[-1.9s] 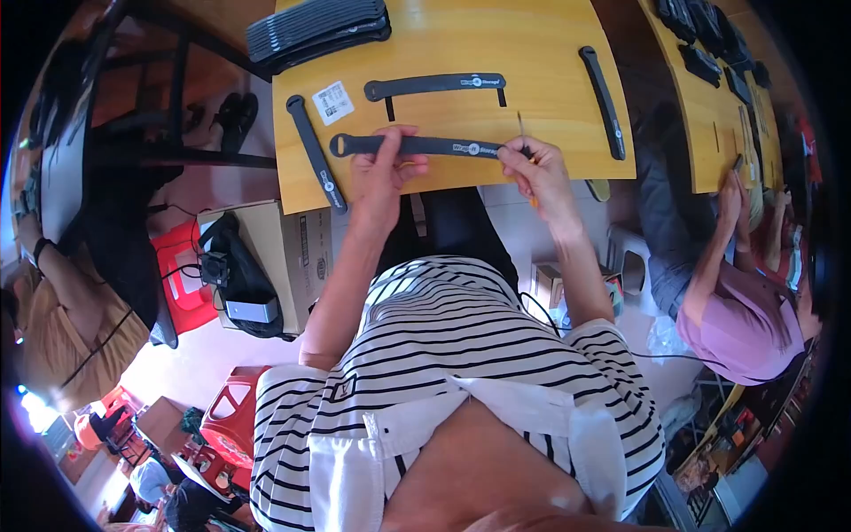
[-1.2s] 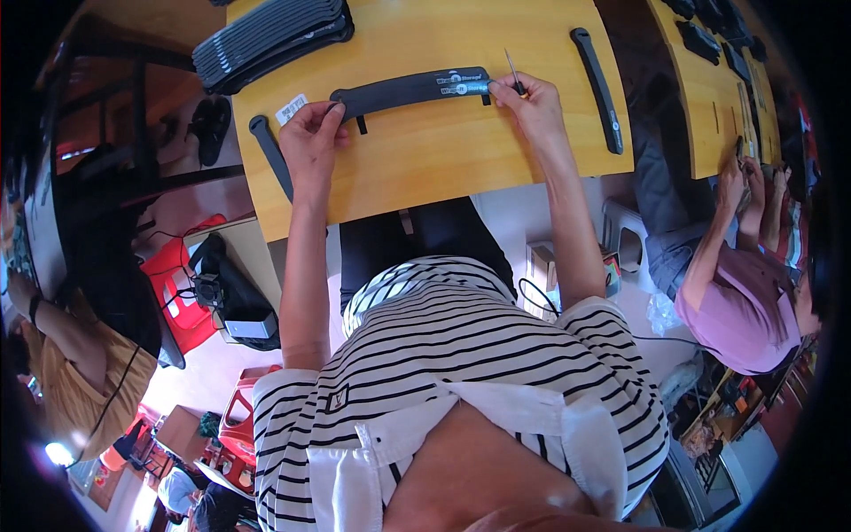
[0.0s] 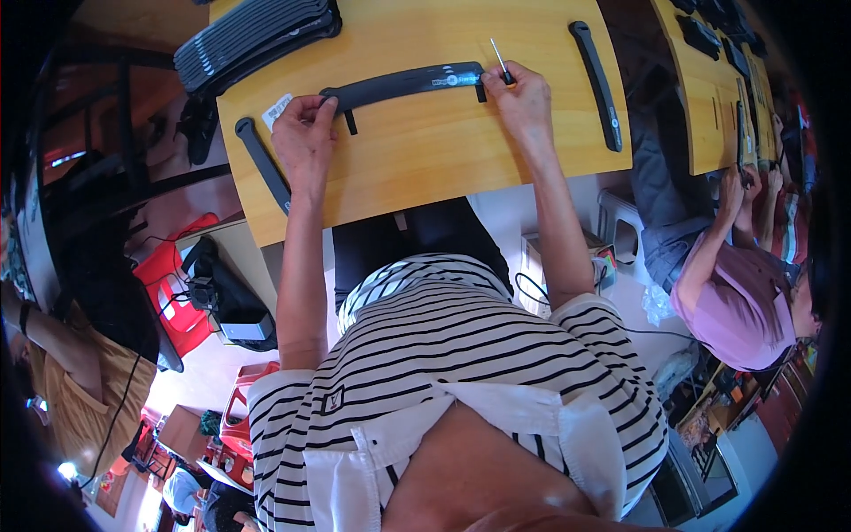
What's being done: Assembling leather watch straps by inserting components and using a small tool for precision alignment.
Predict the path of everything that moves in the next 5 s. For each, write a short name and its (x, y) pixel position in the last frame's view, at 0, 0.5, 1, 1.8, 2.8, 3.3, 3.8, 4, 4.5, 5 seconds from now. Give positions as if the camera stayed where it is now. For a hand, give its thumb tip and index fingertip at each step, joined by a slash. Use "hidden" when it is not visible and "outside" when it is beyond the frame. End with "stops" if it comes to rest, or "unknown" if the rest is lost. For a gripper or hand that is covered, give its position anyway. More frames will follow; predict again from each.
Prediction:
small orange-handled screwdriver: (507, 76) (506, 75) (503, 75) hidden (499, 73) (494, 71) (494, 68) (506, 71) (475, 99) (479, 99)
left hand: (332, 99)/(325, 102) (332, 98)/(326, 102) (332, 98)/(326, 103) (330, 99)/(323, 102) (332, 95)/(324, 98) (330, 94)/(322, 98) (329, 94)/(314, 93) (339, 95)/(327, 86) (441, 119)/(434, 71) (453, 125)/(444, 74)

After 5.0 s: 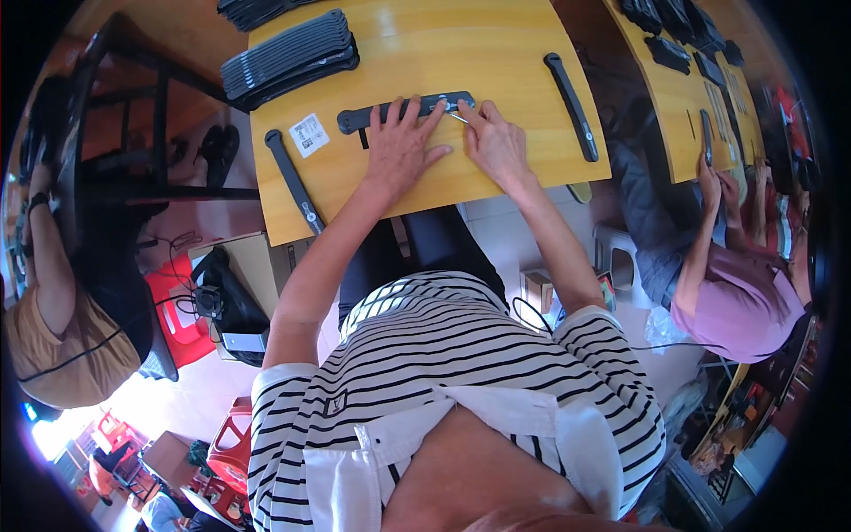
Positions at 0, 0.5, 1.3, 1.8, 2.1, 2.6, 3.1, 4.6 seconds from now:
small orange-handled screwdriver: (469, 125) (477, 126) (528, 105) (389, 215) (401, 212) (407, 225) (395, 229) (398, 223)
thin bundle of black straps: (293, 181) (293, 181) (303, 174) (311, 182) (318, 183) (288, 197) (282, 197) (276, 219)
left hand: (448, 148)/(440, 103) (449, 150)/(443, 105) (325, 192)/(300, 195) (348, 187)/(338, 186) (353, 190)/(353, 185) (324, 193)/(333, 186) (333, 195)/(331, 190) (352, 205)/(333, 196)
right hand: (473, 127)/(464, 106) (479, 128)/(469, 104) (508, 101)/(503, 96) (368, 225)/(371, 205) (375, 218)/(378, 204) (401, 216)/(379, 200) (399, 231)/(367, 206) (399, 223)/(374, 196)

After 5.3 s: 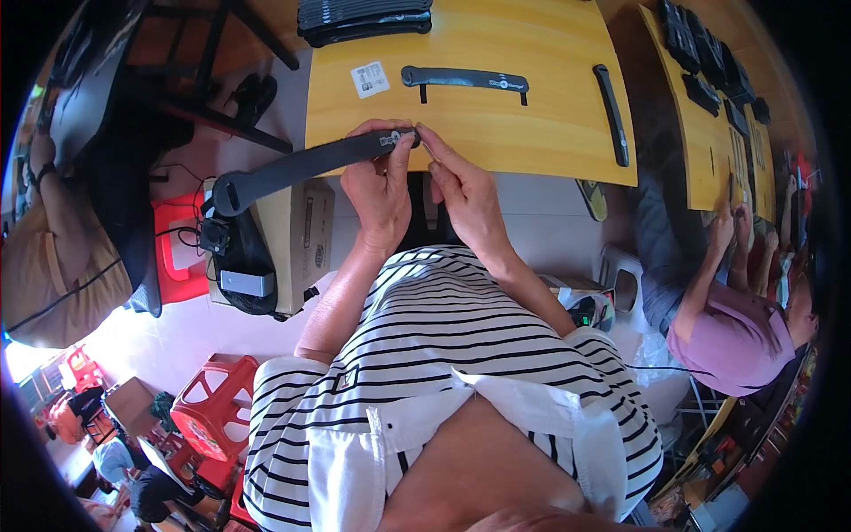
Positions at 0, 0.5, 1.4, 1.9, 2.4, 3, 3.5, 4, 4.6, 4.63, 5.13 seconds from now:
small orange-handled screwdriver: (433, 161) (440, 160) (453, 159) (441, 175) hidden hidden hidden (477, 172) (539, 175) (546, 168) (656, 65)
thin bundle of black straps: (326, 157) (321, 140) (342, 109) (394, 111) (362, 124) (363, 121) (425, 147) (441, 168) (474, 167) (472, 169) (420, 188)
black strap with white logo: hidden hidden hidden hidden hidden hidden hidden hidden (519, 134) (525, 131) (632, 20)
left hand: (408, 138)/(396, 126) (402, 132)/(387, 116) (414, 132)/(406, 118) (407, 121)/(422, 137) (398, 159)/(384, 183) (371, 158)/(374, 181) (413, 181)/(409, 205) (425, 152)/(432, 190) (450, 180)/(436, 205) (447, 185)/(431, 209) (366, 222)/(371, 236)
right hand: (433, 169)/(427, 126) (437, 161)/(430, 123) (449, 168)/(440, 137) (449, 176)/(426, 149) (420, 170)/(395, 149) (410, 173)/(392, 157) (426, 181)/(441, 193) (459, 149)/(473, 174) (537, 116)/(549, 143) (552, 109)/(563, 136) (681, 50)/(681, 63)

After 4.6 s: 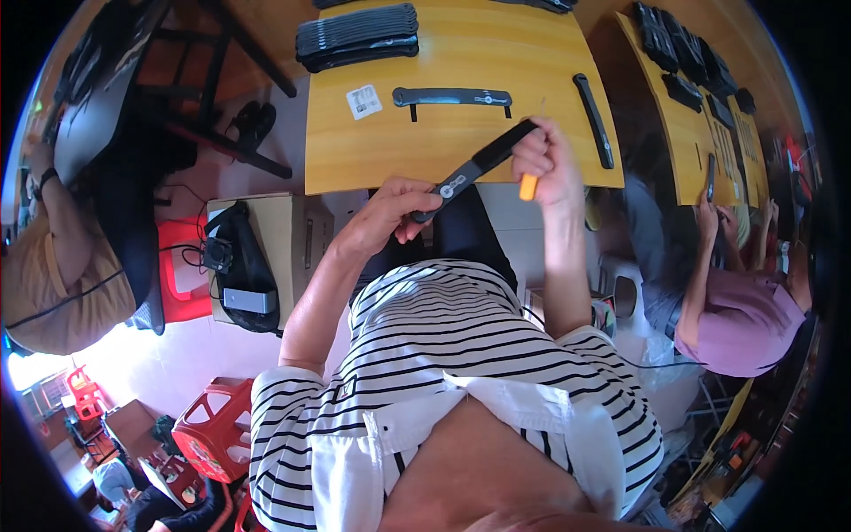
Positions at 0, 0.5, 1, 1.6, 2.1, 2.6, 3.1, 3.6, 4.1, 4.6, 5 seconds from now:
small orange-handled screwdriver: (531, 173) (631, 67) (599, 93) (528, 152) (537, 162) (534, 121) stops
thin bundle of black straps: (460, 178) (412, 198) (340, 130) stops
black strap with white logo: (508, 140) (605, 25) (587, 7) (411, 107) (459, 116) (459, 97) (460, 86) stops
left hand: (437, 193)/(424, 216) (364, 230)/(368, 245) (350, 177)/(358, 208) (421, 111)/(439, 121) (395, 118)/(410, 118) (395, 108)/(393, 109) stops
right hand: (531, 117)/(543, 141) (653, 49)/(654, 61) (625, 45)/(619, 42) (494, 152)/(487, 134) (514, 142)/(511, 149) (511, 115)/(512, 119) stops

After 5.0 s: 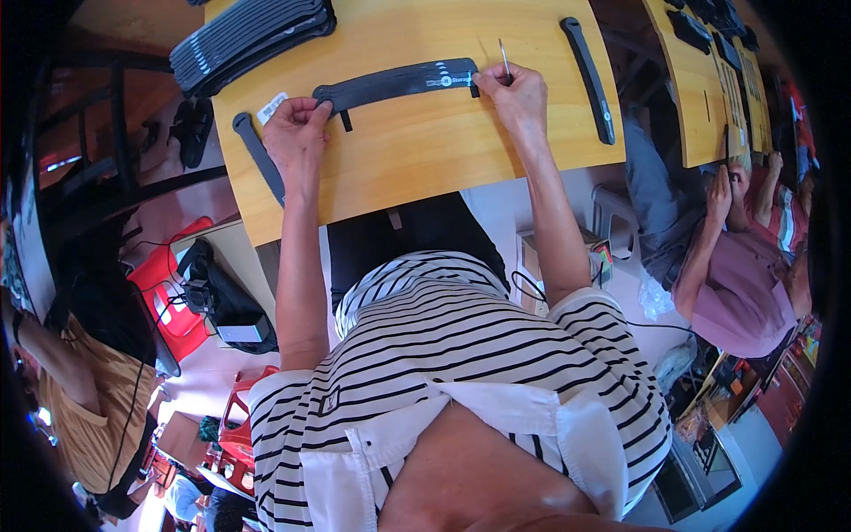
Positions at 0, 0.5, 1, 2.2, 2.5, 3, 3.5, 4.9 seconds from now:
small orange-handled screwdriver: (508, 77) (509, 75) (503, 74) (466, 33) (466, 29) (413, 102) (350, 206) hidden
thin bundle of black straps: (259, 157) (259, 157) (259, 157) (259, 157) (259, 157) (259, 157) (283, 191) (247, 256)
black strap with white logo: (396, 85) (393, 88) (396, 90) (375, 144) stops
left hand: (327, 102)/(318, 105) (329, 103)/(319, 105) (329, 103)/(317, 105) (459, 114)/(419, 54) (378, 109)/(318, 74) (241, 244)/(257, 231) (302, 212)/(322, 200) (320, 240)/(297, 223)
right hand: (477, 76)/(484, 81) (478, 75)/(484, 79) (477, 73)/(484, 78) (435, 32)/(447, 24) (436, 29)/(450, 21) (309, 209)/(314, 171) (323, 232)/(319, 197) (383, 232)/(356, 206)

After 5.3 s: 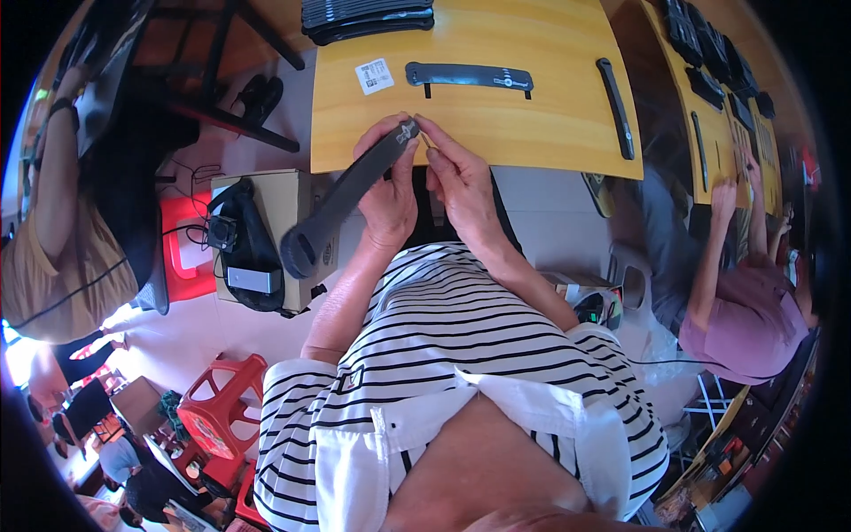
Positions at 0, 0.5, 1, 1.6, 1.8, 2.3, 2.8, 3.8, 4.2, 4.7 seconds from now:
small orange-handled screwdriver: (433, 150) (445, 141) (449, 136) (452, 142) (453, 144) (456, 149) (462, 155) (477, 170) (517, 167) hidden
thin bundle of black straps: (356, 182) (389, 187) (329, 128) (358, 171) (339, 126) (358, 95) (384, 107) (430, 125) (477, 154) (479, 136)
left hand: (411, 138)/(400, 121) (425, 139)/(418, 117) (414, 125)/(402, 102) (432, 132)/(419, 117) (425, 129)/(418, 113) (429, 132)/(431, 119) (432, 139)/(422, 158) (441, 165)/(426, 186) (474, 182)/(454, 201) (482, 148)/(471, 183)
right hand: (428, 153)/(420, 121) (436, 146)/(430, 111) (448, 146)/(439, 106) (445, 150)/(437, 114) (455, 145)/(443, 118) (467, 152)/(451, 119) (462, 152)/(440, 127) (446, 173)/(451, 166) (494, 181)/(515, 199) (487, 156)/(496, 177)

